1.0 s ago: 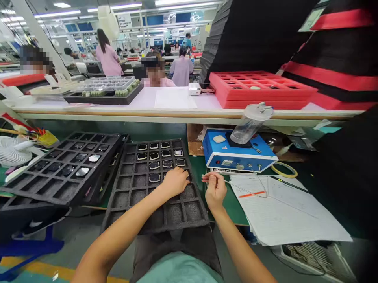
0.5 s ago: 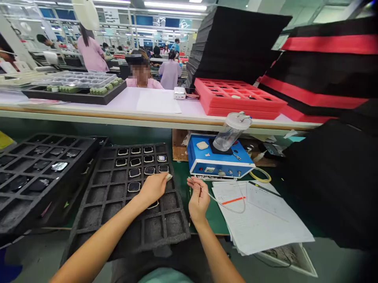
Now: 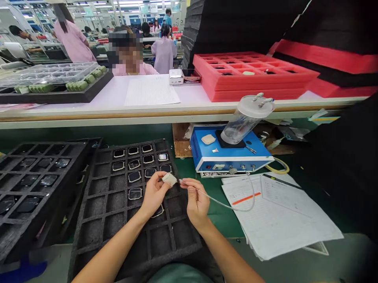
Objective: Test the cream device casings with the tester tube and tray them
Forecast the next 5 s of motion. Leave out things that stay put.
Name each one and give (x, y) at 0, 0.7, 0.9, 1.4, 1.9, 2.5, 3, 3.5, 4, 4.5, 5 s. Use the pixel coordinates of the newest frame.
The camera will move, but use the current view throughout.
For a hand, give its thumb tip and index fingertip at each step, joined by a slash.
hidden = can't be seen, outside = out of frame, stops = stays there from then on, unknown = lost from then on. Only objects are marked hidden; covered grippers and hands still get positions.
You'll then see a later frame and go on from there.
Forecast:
cream device casing: (169, 179) (173, 179) (174, 178) (175, 179) (175, 179) (177, 174) (175, 173) (174, 171) (174, 176) (173, 183) (171, 187)
clear tester tube: (232, 208) (231, 210) (232, 209) (232, 209) (232, 208) (228, 200) (229, 198) (231, 195) (227, 200) (229, 209) (230, 214)
left hand: (173, 181)/(169, 176) (177, 184)/(171, 178) (178, 184)/(173, 177) (179, 184)/(174, 177) (179, 185)/(174, 178) (179, 183)/(177, 176) unknown
right hand: (190, 187)/(184, 185) (190, 187)/(185, 184) (191, 186)/(186, 184) (192, 186)/(187, 184) (192, 186)/(187, 183) (187, 178)/(182, 177) unknown

